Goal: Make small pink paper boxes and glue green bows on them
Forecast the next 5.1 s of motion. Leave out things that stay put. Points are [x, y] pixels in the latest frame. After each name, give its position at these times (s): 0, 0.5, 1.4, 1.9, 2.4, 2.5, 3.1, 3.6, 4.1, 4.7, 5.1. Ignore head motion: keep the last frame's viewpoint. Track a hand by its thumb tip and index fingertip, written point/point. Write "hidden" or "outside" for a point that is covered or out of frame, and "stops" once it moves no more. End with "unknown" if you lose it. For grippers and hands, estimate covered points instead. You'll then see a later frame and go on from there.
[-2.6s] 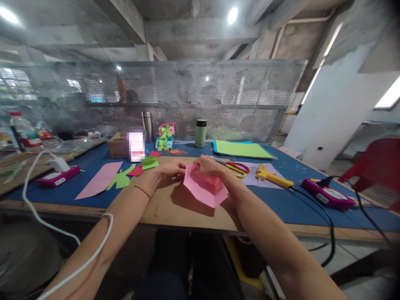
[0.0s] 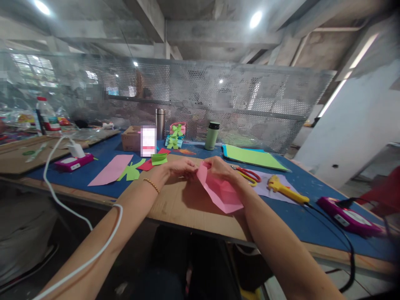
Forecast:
folded pink paper box: [219, 190] [219, 189] [218, 188] [212, 192] [203, 187] [208, 185] [205, 188] stops
left hand: [202, 172]/[196, 175] [199, 173]/[196, 174] [197, 175]/[197, 176] [204, 164]/[197, 168] [194, 171]/[191, 171] [193, 172]/[189, 172] [196, 175]/[193, 178] [196, 174]/[192, 178] [191, 176]/[184, 174] [194, 173]/[183, 169] [188, 173]/[182, 175]
right hand: [205, 171]/[209, 172] [204, 170]/[209, 171] [204, 170]/[209, 171] [202, 171]/[205, 174] [206, 171]/[209, 176] [210, 171]/[213, 176] [206, 176]/[206, 179] stops

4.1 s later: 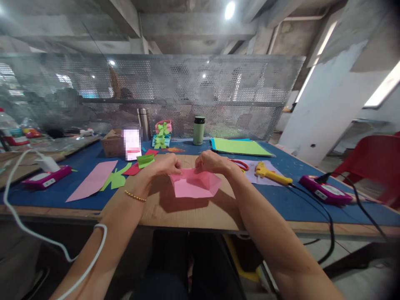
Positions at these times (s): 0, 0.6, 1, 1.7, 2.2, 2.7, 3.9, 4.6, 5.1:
folded pink paper box: [194, 183] [193, 183] [195, 182] [199, 183] [199, 185] [199, 187] [195, 169] [186, 162] [184, 163]
left hand: [180, 174]/[172, 173] [182, 170]/[170, 168] [176, 171]/[170, 174] [173, 174]/[171, 177] [181, 176]/[174, 177] [183, 177]/[175, 173] [181, 164]/[173, 165] [176, 158]/[174, 165] [175, 157]/[174, 163]
right hand: [199, 172]/[197, 173] [198, 172]/[198, 172] [197, 172]/[198, 172] [198, 173]/[198, 172] [198, 174]/[199, 174] [192, 174]/[189, 175] [199, 145]/[199, 155] [193, 153]/[196, 159] [190, 153]/[197, 160]

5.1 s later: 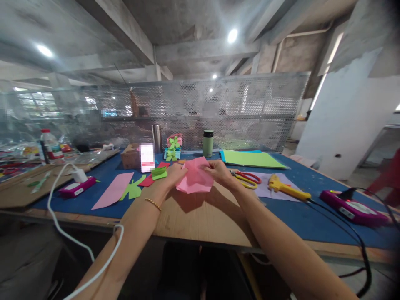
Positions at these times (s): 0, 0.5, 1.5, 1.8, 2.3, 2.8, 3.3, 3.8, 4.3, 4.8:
folded pink paper box: [195, 176] [195, 178] [188, 164] [198, 181] [201, 185] [202, 183] [202, 181] [203, 189] [206, 191] [206, 190]
left hand: [186, 170]/[185, 176] [185, 168]/[183, 174] [175, 161]/[176, 167] [188, 163]/[188, 172] [199, 163]/[199, 166] [199, 160]/[199, 163] [190, 167]/[189, 172] [194, 175]/[191, 180] [193, 176]/[189, 182] [189, 180]/[188, 184]
right hand: [200, 166]/[207, 173] [199, 166]/[205, 173] [231, 141]/[228, 146] [209, 156]/[209, 151] [203, 170]/[200, 163] [206, 160]/[211, 168] [215, 163]/[215, 170] [212, 169]/[214, 175] stops

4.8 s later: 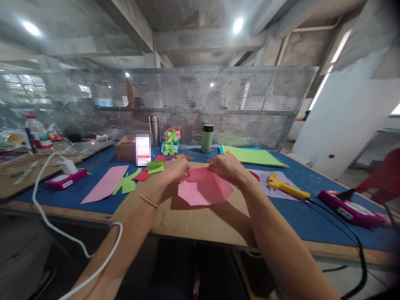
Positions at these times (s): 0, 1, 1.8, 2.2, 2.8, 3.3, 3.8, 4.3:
folded pink paper box: [204, 187] [219, 200] [214, 168] [203, 155] [203, 170] [206, 179] [209, 187] [207, 187]
left hand: [187, 175]/[185, 180] [207, 175]/[211, 172] [200, 162]/[201, 159] [194, 156]/[191, 150] [195, 157]/[196, 169] [197, 167]/[197, 168] [200, 173]/[194, 175] [197, 177]/[193, 176]
right hand: [212, 167]/[213, 172] [209, 171]/[202, 173] [220, 149]/[221, 156] [217, 155]/[217, 157] [218, 170]/[217, 162] [220, 176]/[217, 171] [218, 175]/[212, 171] [207, 164]/[208, 167]

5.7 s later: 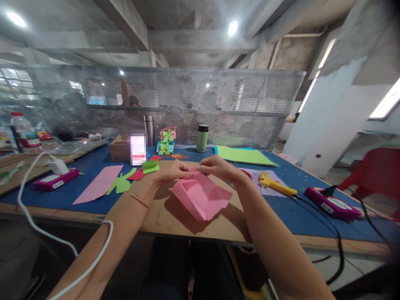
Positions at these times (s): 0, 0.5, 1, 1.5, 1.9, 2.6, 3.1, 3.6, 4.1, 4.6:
folded pink paper box: [202, 197] [198, 195] [198, 197] [197, 199] [196, 197] [196, 192] [196, 193] stops
left hand: [197, 176]/[185, 179] [195, 174]/[189, 177] [192, 176]/[189, 179] [192, 178]/[186, 180] [192, 177]/[186, 178] [192, 171]/[188, 173] [191, 173]/[187, 175] [189, 171]/[182, 173] [187, 171]/[184, 173] unknown
right hand: [196, 168]/[200, 176] [195, 170]/[197, 174] [194, 171]/[196, 175] [192, 170]/[198, 176] [193, 169]/[199, 176] [192, 171]/[200, 174] [192, 168]/[192, 169] stops

